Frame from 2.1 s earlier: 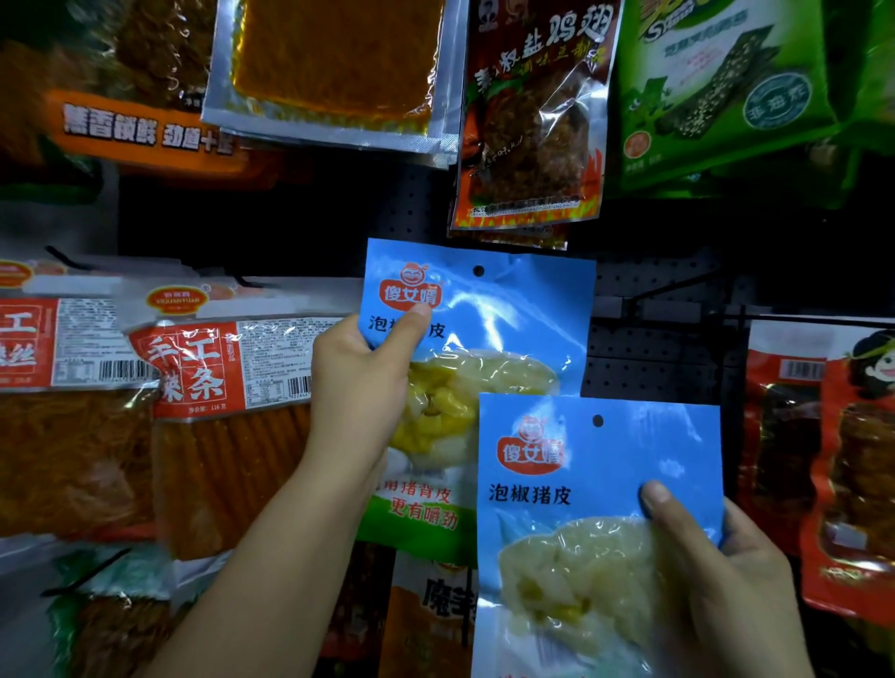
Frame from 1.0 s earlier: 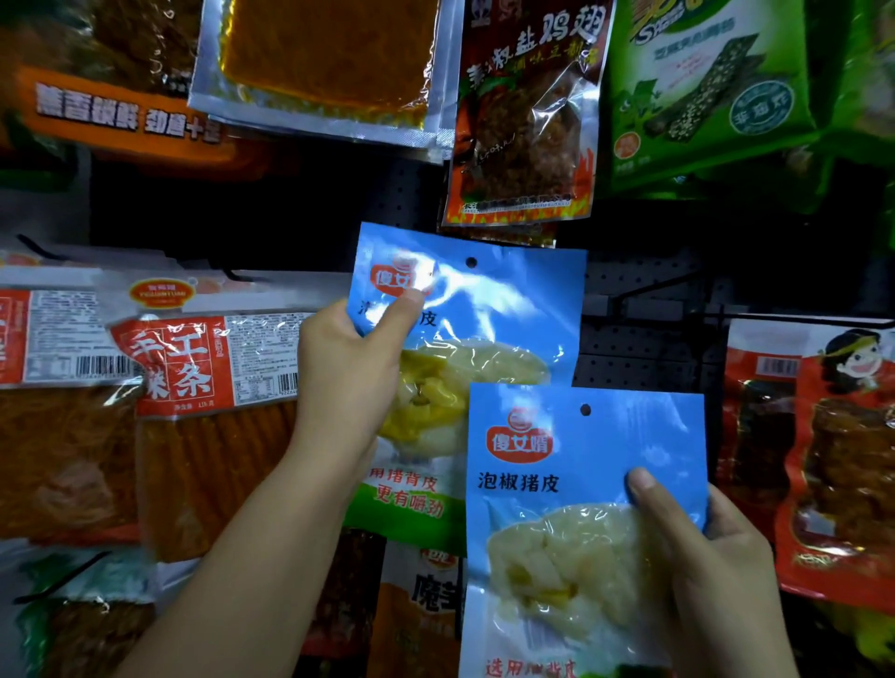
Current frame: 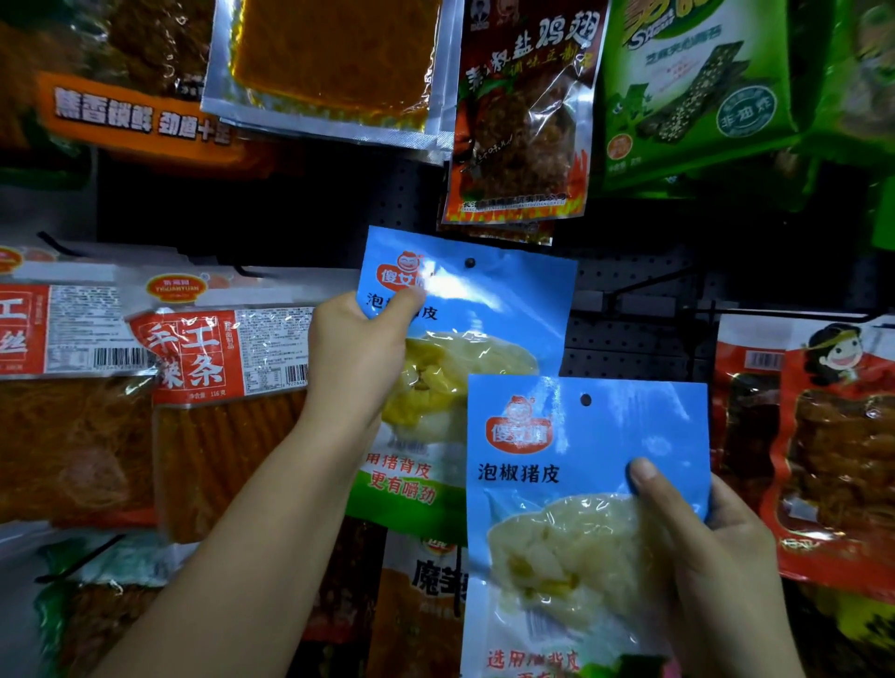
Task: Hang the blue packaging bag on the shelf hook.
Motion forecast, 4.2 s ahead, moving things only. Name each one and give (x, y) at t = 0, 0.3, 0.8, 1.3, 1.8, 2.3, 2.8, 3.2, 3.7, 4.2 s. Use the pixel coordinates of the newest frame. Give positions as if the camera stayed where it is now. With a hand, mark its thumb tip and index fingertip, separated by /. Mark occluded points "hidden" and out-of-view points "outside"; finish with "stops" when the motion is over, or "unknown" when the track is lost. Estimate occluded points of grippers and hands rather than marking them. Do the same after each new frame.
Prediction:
blue snack bag: (450, 380) (442, 387) (412, 413) (447, 359) (464, 358) (455, 333) hidden hidden hidden hidden
blue snack bag: (586, 535) (586, 530) (539, 433) (536, 465) (547, 466) (526, 463) (457, 410) (446, 377) (447, 385) (455, 371)
left hand: (421, 282)/(424, 305) (415, 288)/(419, 307) (419, 302)/(425, 315) (427, 309)/(427, 325) (434, 321)/(428, 334) (425, 345)/(463, 353) (423, 323)/(420, 302) (424, 281)/(407, 265) (424, 306)/(405, 298) (433, 335)/(420, 337)
right hand: (632, 474)/(624, 451) (634, 471)/(625, 446) (561, 314)/(563, 332) (560, 374)/(562, 389) (588, 401)/(587, 414) (580, 390)/(575, 399) (540, 313)/(520, 319) (529, 271)/(521, 303) (512, 316)/(508, 333) (495, 347)/(492, 368)

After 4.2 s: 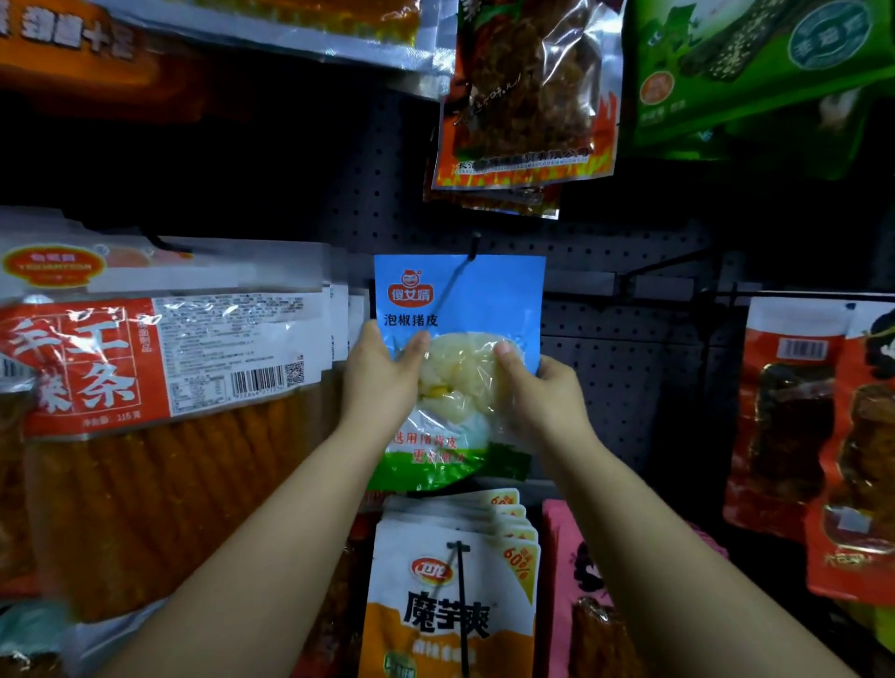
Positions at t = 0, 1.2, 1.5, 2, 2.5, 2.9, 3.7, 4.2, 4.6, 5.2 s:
blue snack bag: (456, 372) (477, 362) stops
left hand: (424, 326)/(408, 328) (467, 554)/(446, 506) outside outside outside outside outside outside outside (473, 584)/(470, 531)
right hand: (498, 339)/(495, 364) (617, 564)/(618, 565) outside outside outside outside outside outside outside outside/(686, 646)

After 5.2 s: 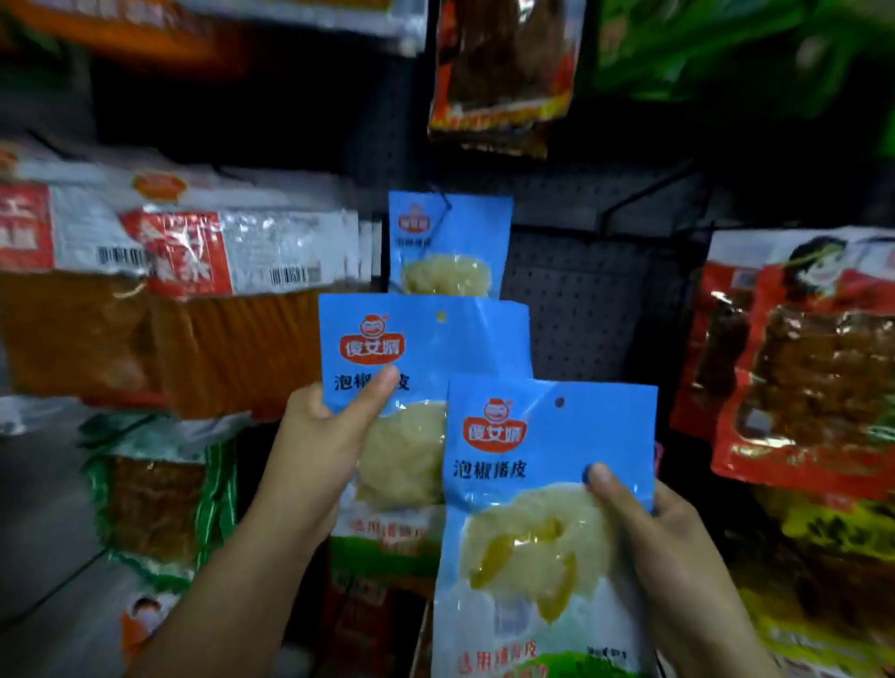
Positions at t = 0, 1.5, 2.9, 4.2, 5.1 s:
blue snack bag: (413, 440) (395, 299) (430, 203) hidden hidden
blue snack bag: (545, 538) (484, 367) (449, 345) (442, 302) (452, 292)
left hand: (399, 379)/(410, 365) (401, 222)/(406, 237) (407, 235)/(403, 235) (397, 217)/(385, 213) (421, 268)/(398, 237)
right hand: (588, 481)/(564, 465) (507, 306)/(502, 304) (508, 256)/(483, 273) (484, 248)/(471, 273) (482, 337)/(491, 337)

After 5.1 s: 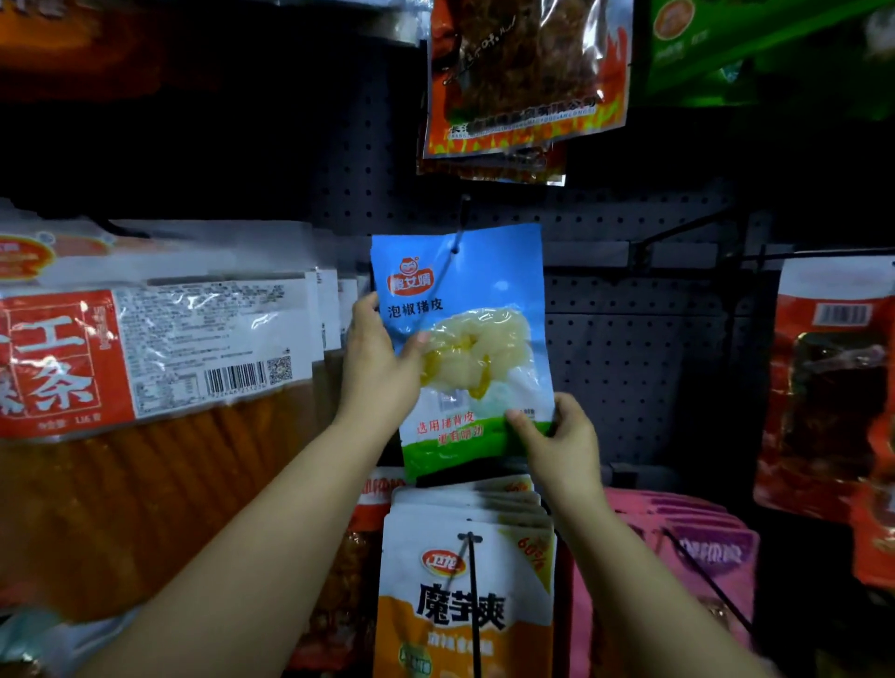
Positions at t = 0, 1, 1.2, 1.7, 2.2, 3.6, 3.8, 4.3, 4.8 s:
blue snack bag: (461, 350) hidden hidden hidden hidden hidden hidden (574, 299) hidden
blue snack bag: hidden outside outside outside outside outside outside (592, 645) (442, 335)
blue snack bag: hidden outside outside outside outside hidden outside outside (554, 547)
left hand: (425, 326)/(390, 288) outside outside outside outside outside outside (531, 520)/(564, 490) (385, 242)/(420, 260)
right hand: (508, 406)/(521, 405) outside outside outside outside outside outside (855, 575)/(816, 566) (634, 422)/(621, 417)

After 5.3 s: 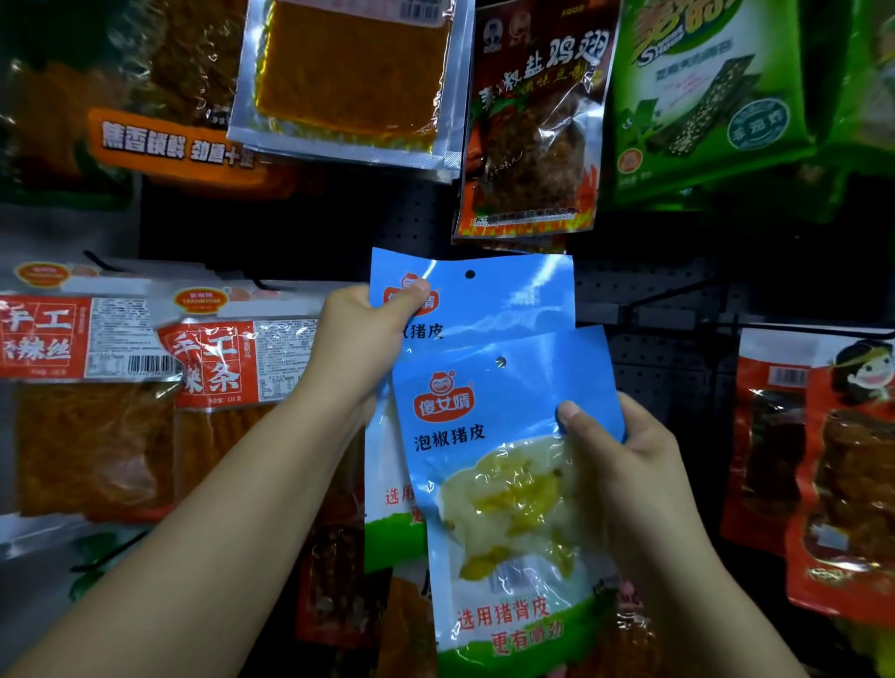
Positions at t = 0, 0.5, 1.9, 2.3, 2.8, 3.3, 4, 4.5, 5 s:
blue snack bag: (447, 335) (452, 348) (475, 328) (475, 328) hidden hidden hidden hidden hidden
blue snack bag: (513, 496) (507, 506) (517, 471) (480, 457) (460, 409) (461, 420) (465, 389) (469, 388) (471, 384)
left hand: (425, 280)/(426, 298) (429, 304)/(427, 328) (462, 354)/(426, 318) (447, 335)/(452, 335) (424, 278)/(426, 285) (428, 300)/(427, 306) (439, 308)/(430, 300) (438, 391)/(415, 373) (437, 459)/(413, 429)
right hand: (560, 406)/(551, 399) (551, 421)/(542, 416) (562, 401)/(554, 393) (544, 353)/(531, 354) (528, 286)/(511, 307) (519, 312)/(504, 324) (515, 337)/(537, 370) (517, 419)/(523, 439) (525, 454)/(541, 455)

